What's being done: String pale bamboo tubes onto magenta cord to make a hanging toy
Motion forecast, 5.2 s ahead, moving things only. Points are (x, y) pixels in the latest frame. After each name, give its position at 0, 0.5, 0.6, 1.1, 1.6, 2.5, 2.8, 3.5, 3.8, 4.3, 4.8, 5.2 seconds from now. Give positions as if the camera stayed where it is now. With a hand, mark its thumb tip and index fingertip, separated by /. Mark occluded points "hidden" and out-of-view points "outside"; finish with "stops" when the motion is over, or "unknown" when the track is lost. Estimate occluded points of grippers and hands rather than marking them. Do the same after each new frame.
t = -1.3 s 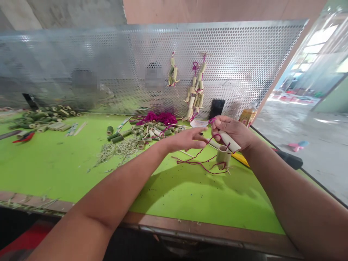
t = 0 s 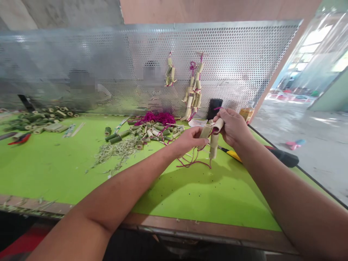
bamboo tube toy strung on magenta cord: (214, 135) (217, 129) (218, 130) (221, 131) (219, 158) (210, 160) (209, 160) (208, 160) stops
thin bamboo stick: (183, 153) (183, 153) (183, 153) (183, 153) (183, 152) (183, 150) (181, 146) (185, 136) (185, 136) (190, 135) (186, 139) (184, 141)
left hand: (210, 141)/(211, 133) (204, 137)/(206, 130) (204, 136)/(205, 132) (201, 151)/(208, 134) (179, 151)/(180, 147) (174, 147)/(174, 149) (171, 144)/(172, 146) (178, 136)/(178, 138) (179, 137)/(179, 138) (186, 139)/(191, 137) (182, 141)/(185, 142) (200, 150)/(202, 148)
right hand: (219, 107)/(221, 113) (226, 101)/(227, 110) (227, 100)/(228, 109) (229, 98)/(229, 107) (200, 138)/(204, 142) (196, 138)/(200, 143) (197, 138)/(201, 144) (195, 138)/(200, 144) (195, 138)/(199, 144) (186, 142)/(189, 149) (205, 150)/(203, 150) (211, 162)/(208, 159)

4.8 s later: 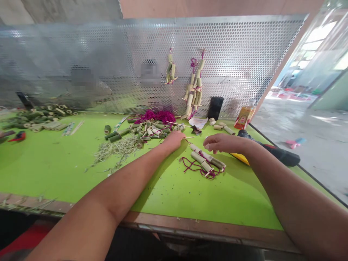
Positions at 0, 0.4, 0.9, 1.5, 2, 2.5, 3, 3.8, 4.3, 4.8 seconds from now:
bamboo tube toy strung on magenta cord: (206, 159) (206, 160) (200, 154) (193, 157) (193, 157) (194, 155) (198, 154) (200, 152) (198, 153) (197, 151)
left hand: (182, 140)/(185, 141) (200, 149)/(202, 147) (196, 182)/(201, 174) (190, 163)/(191, 161) (189, 164)/(189, 164) (196, 173)/(195, 165) (191, 163)/(190, 162) (190, 169)/(188, 164) (189, 186)/(186, 187) (180, 158)/(192, 153)
right hand: (205, 149)/(203, 149) (212, 160)/(209, 157) (214, 155)/(211, 152) (202, 160)/(200, 162) (201, 161)/(200, 165) (199, 161)/(198, 164) (207, 151)/(207, 152) (222, 149)/(213, 146) (215, 160)/(212, 158) (210, 157)/(205, 154)

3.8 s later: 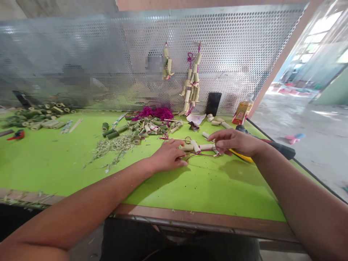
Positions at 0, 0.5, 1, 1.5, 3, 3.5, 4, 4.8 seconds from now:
left hand: (186, 164)/(184, 160) (184, 180)/(181, 181) (172, 152)/(184, 147) outside (193, 172)/(193, 164) (187, 157)/(191, 150) (185, 145)/(188, 145) (186, 168)/(193, 169)
right hand: (217, 144)/(208, 141) (211, 155)/(208, 153) (206, 152)/(201, 149) (209, 149)/(204, 151) (242, 155)/(234, 165) unknown

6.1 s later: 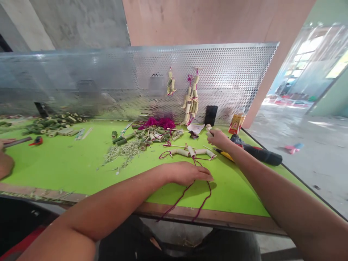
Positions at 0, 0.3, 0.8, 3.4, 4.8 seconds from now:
short pale bamboo tube: (211, 131) (219, 140) (199, 155) hidden hidden
left hand: (192, 177)/(211, 182) (200, 179)/(201, 180) (194, 180)/(203, 188) (200, 180)/(202, 181) (200, 181)/(202, 181)
right hand: (209, 140)/(208, 138) (210, 145)/(213, 144) (197, 157)/(193, 154) (215, 129)/(213, 128) unknown

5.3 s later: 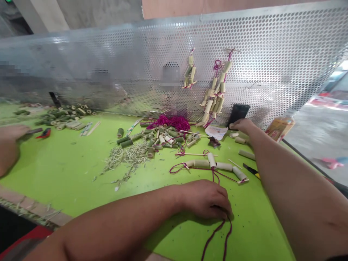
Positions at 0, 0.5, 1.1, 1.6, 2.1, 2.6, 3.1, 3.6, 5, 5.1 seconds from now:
bamboo tube toy strung on magenta cord: (212, 163) (212, 163) (213, 164) (214, 167) (216, 173) (216, 169) stops
short wide pale bamboo tube: (232, 127) (249, 125) (251, 141) (267, 170) (262, 224) (247, 209) (261, 198) (277, 206) (271, 227) (271, 225)
left hand: (228, 221)/(230, 218) (228, 218)/(229, 217) (226, 216)/(230, 215) (228, 213)/(228, 213) (235, 188)/(224, 171) (231, 200)/(229, 179) (211, 224)/(239, 239) (231, 209)/(225, 209) (232, 200)/(236, 184) (230, 193)/(230, 189)
right hand: (229, 127)/(232, 126) (239, 127)/(244, 124) (247, 147)/(247, 142) (246, 163)/(244, 146) (236, 177)/(233, 172) (230, 198)/(230, 191) (232, 184)/(239, 185) (231, 179)/(242, 178) (230, 194)/(242, 203) (230, 193)/(240, 200)

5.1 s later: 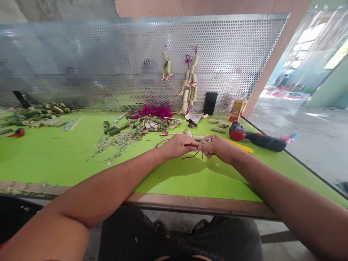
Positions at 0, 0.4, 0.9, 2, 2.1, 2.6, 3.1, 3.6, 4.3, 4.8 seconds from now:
short wide pale bamboo tube: (207, 141) (205, 144) (197, 147) (191, 152) (191, 154) (187, 155) (188, 152) (191, 148) stops
left hand: (198, 149)/(199, 149) (194, 143)/(192, 145) (186, 127)/(185, 130) (188, 129)/(188, 131) (188, 129)/(188, 132) (189, 128)/(189, 131) (190, 128)/(189, 131) (188, 130)/(188, 134) (189, 132)/(187, 136) (186, 132)/(185, 135)
right hand: (198, 149)/(205, 152) (195, 153)/(200, 151) (194, 157)/(195, 153) (188, 159)/(191, 152) (186, 160)/(191, 154) (182, 165)/(188, 159) (182, 160)/(187, 153) (186, 155)/(192, 150) (188, 154)/(196, 149) (190, 156)/(194, 151)

